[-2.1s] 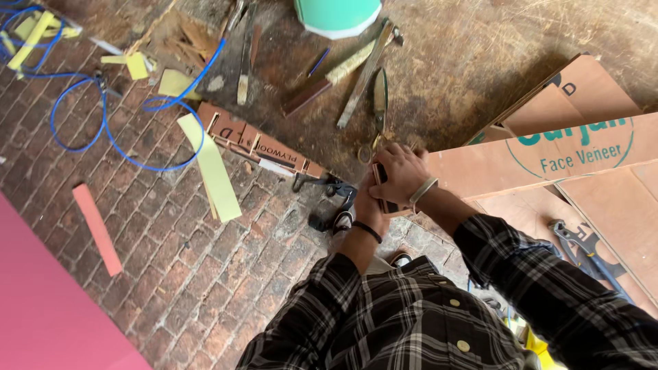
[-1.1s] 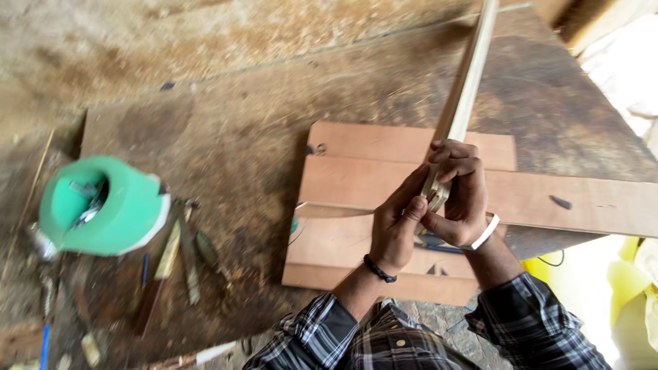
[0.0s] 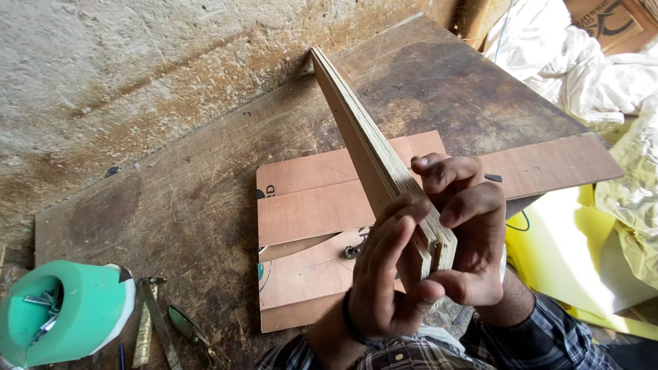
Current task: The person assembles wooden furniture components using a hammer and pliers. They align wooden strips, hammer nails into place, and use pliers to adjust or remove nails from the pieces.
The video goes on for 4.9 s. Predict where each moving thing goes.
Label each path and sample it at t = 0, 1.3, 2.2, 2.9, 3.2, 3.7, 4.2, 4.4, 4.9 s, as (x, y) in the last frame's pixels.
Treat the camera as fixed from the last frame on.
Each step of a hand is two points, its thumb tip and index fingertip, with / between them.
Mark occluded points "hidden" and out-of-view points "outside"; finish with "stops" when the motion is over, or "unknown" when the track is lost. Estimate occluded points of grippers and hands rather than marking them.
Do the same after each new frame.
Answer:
bundle of long plywood strips: (365, 154) (414, 169) (415, 171) (416, 169) (415, 169) (416, 173) (391, 177) (344, 188) (307, 217)
long plywood strips with green print: (385, 154) (428, 168) (430, 170) (431, 168) (430, 169) (432, 173) (402, 177) (357, 186) (316, 216)
left hand: (439, 299)/(410, 218) (480, 301)/(472, 254) (473, 298)/(477, 262) (470, 292)/(480, 252) (462, 296)/(471, 256) (458, 296)/(422, 244) (419, 300)/(383, 246) (361, 325)/(323, 267) (324, 334)/(298, 316)
right hand: (431, 276)/(447, 219) (473, 297)/(480, 284) (474, 298)/(483, 292) (474, 296)/(477, 287) (470, 296)/(474, 290) (469, 299)/(472, 283) (444, 308)/(450, 188) (381, 325)/(383, 205) (351, 271)/(350, 244)

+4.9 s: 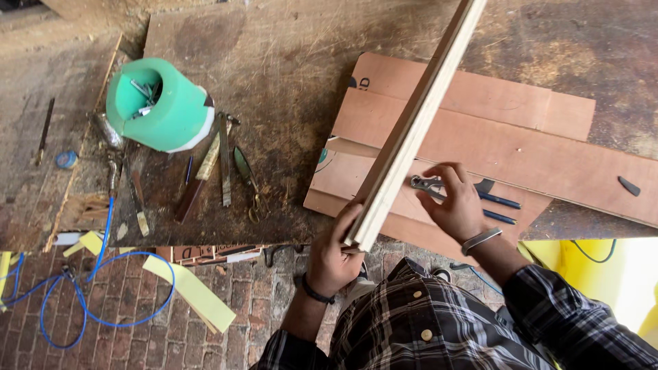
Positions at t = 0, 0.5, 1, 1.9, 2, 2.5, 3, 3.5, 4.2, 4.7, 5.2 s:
bundle of long plywood strips: (419, 113) (399, 126) (383, 139) (383, 139) (383, 139) (383, 139) (383, 139) (408, 120) (414, 117) (413, 124) (407, 135)
long plywood strips with green print: (430, 116) (407, 131) (389, 144) (389, 144) (389, 144) (389, 144) (389, 144) (416, 126) (421, 121) (420, 129) (415, 140)
hammer with wrapped handle: (206, 168) (206, 168) (206, 168) (206, 168) (204, 164) (195, 152) (346, 162) (422, 238) (419, 238) (423, 238) (495, 158)
left hand: (368, 234)/(355, 206) (337, 241)/(354, 232) (278, 208)/(254, 199) (233, 190)/(210, 184) (218, 190)/(194, 181) (193, 190)/(177, 182) (360, 248)/(347, 234) (335, 230)/(336, 229) (345, 234)/(344, 236) (350, 235)/(353, 239) (360, 262)/(334, 232)
right hand: (417, 196)/(431, 170) (444, 228)/(463, 195) (398, 234)/(404, 220) (391, 232)/(394, 222) (392, 234)/(395, 224) (377, 224)/(379, 218) (342, 204)/(342, 179) (424, 240)/(426, 248) (416, 237)/(424, 241) (429, 234)/(439, 238) (483, 168)/(497, 153)

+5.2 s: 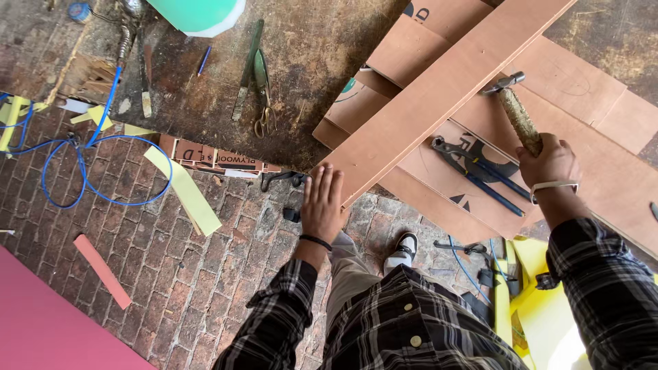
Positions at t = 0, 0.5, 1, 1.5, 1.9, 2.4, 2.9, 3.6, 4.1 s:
bundle of long plywood strips: (447, 87) (426, 78) (422, 70) (426, 69) (435, 56) (432, 40) (441, 31) (448, 41) (451, 58)
long plywood strips with green print: (453, 96) (436, 85) (433, 79) (435, 76) (443, 63) (437, 50) (443, 33) (448, 41) (449, 52)
blue-handled pincer pliers: (476, 172) (473, 168) (429, 194) (427, 187) (407, 194) (384, 186) (374, 174) (385, 174) (447, 200)
left hand: (352, 206)/(335, 169) (338, 179)/(333, 173) (337, 181)/(330, 169) (341, 184)/(333, 171) (331, 162)/(324, 171) (300, 146)/(309, 161) (294, 142)/(313, 161) (290, 146)/(297, 165) (272, 123)/(277, 139)
right hand: (513, 151)/(535, 139) (471, 194)/(496, 152) (425, 208)/(408, 202) (419, 180)/(407, 193) (392, 199)/(392, 206) (368, 191)/(371, 196) (381, 183)/(379, 175) (383, 194)/(383, 178) (447, 216)/(440, 206)

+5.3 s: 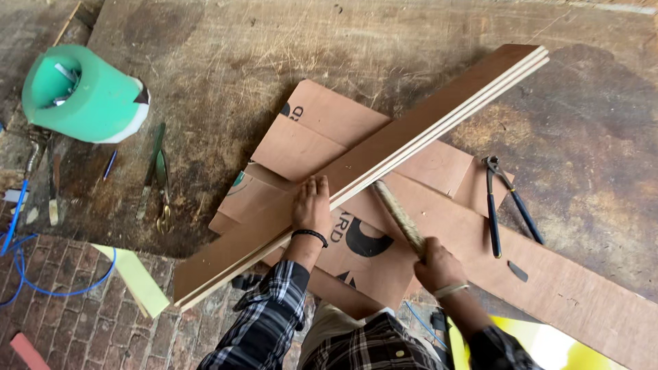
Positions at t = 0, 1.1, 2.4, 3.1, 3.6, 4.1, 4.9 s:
bundle of long plywood strips: (365, 162) (354, 177) (354, 180) (355, 175) (356, 169) (353, 150) (353, 157)
long plywood strips with green print: (375, 175) (360, 190) (359, 194) (360, 190) (360, 184) (360, 160) (359, 168)
hammer with wrapped handle: (413, 238) (402, 226) (402, 232) (409, 179) (410, 219) (426, 250) (429, 255)
left hand: (323, 200)/(320, 174) (328, 205)/(328, 178) (330, 205)/(332, 178) (324, 196)/(328, 171) (320, 192)/(326, 169) (315, 191)/(308, 183) (309, 190)/(307, 174)
right hand: (418, 262)/(426, 250) (406, 227)/(415, 251) (409, 225)/(411, 240) (411, 194)/(409, 208) (412, 218)/(414, 235) (430, 263)/(444, 251) (489, 198)/(508, 197)

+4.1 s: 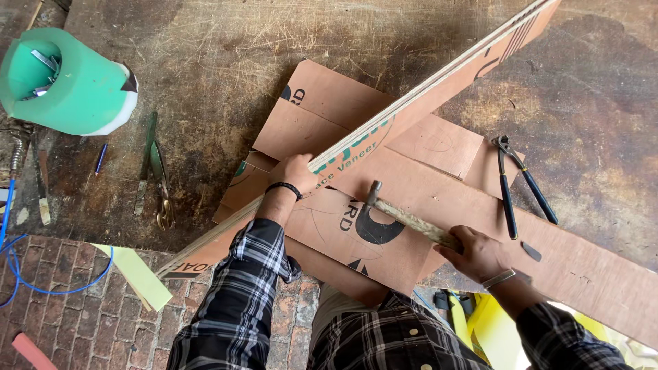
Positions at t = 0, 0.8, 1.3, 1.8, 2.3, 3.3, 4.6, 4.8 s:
bundle of long plywood strips: (360, 134) (359, 141) (354, 144) (357, 138) (356, 134) (360, 136) (371, 140) (377, 145)
long plywood strips with green print: (367, 144) (372, 151) (365, 152) (363, 146) (357, 137) (357, 141) (373, 162) (387, 169)
blue-handled pincer pliers: (517, 182) (517, 180) (440, 185) (393, 211) (373, 212) (324, 229) (238, 90) (238, 90)
left hand: (321, 178)/(313, 169) (315, 177)/(311, 160) (312, 176)/(311, 163) (310, 172)/(311, 162) (313, 170)/(311, 165) (331, 165)/(314, 171) (342, 182)/(314, 169) (337, 180)/(322, 174)
right hand: (441, 247)/(454, 235) (497, 178)/(516, 177) (456, 201)/(450, 193) (382, 201)/(369, 208) (352, 201)/(357, 208) (316, 207)/(314, 216) (368, 173)/(354, 187) (364, 178)/(350, 189)

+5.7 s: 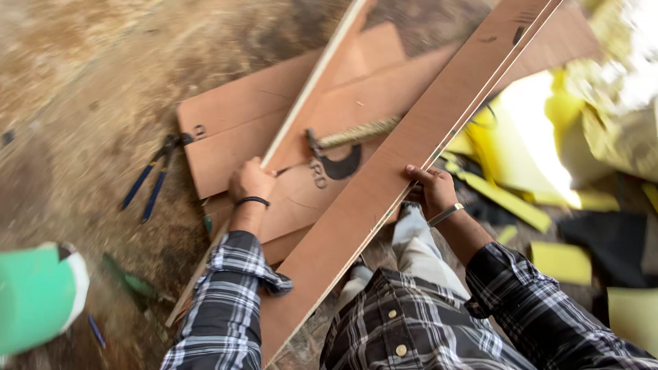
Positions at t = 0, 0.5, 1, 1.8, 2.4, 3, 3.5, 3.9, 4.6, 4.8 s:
bundle of long plywood strips: (283, 149) (322, 87) (315, 99) (311, 126) (319, 130) (312, 144) (305, 153) (304, 163) stops
long plywood strips with green print: (403, 166) (564, 320) outside (396, 274) stops
hammer with wrapped handle: (375, 128) (375, 128) (375, 128) (379, 135) (337, 198) (328, 208) (378, 191) (347, 202) (358, 203) (349, 194)
left hand: (273, 172)/(260, 166) (264, 172)/(249, 165) (267, 173)/(256, 167) (283, 182)/(274, 168) (294, 223)/(242, 180) (294, 223)/(247, 189) (293, 232)/(247, 198) (296, 235)/(250, 200) stops
right hand: (412, 168)/(406, 171) (526, 310)/(519, 307) (530, 346)/(524, 356) (369, 149)/(362, 127) (338, 210)/(328, 187) (325, 217)/(324, 189) (356, 182)/(369, 175) (335, 213)/(341, 188) (340, 189)/(348, 200) (337, 189)/(345, 191)

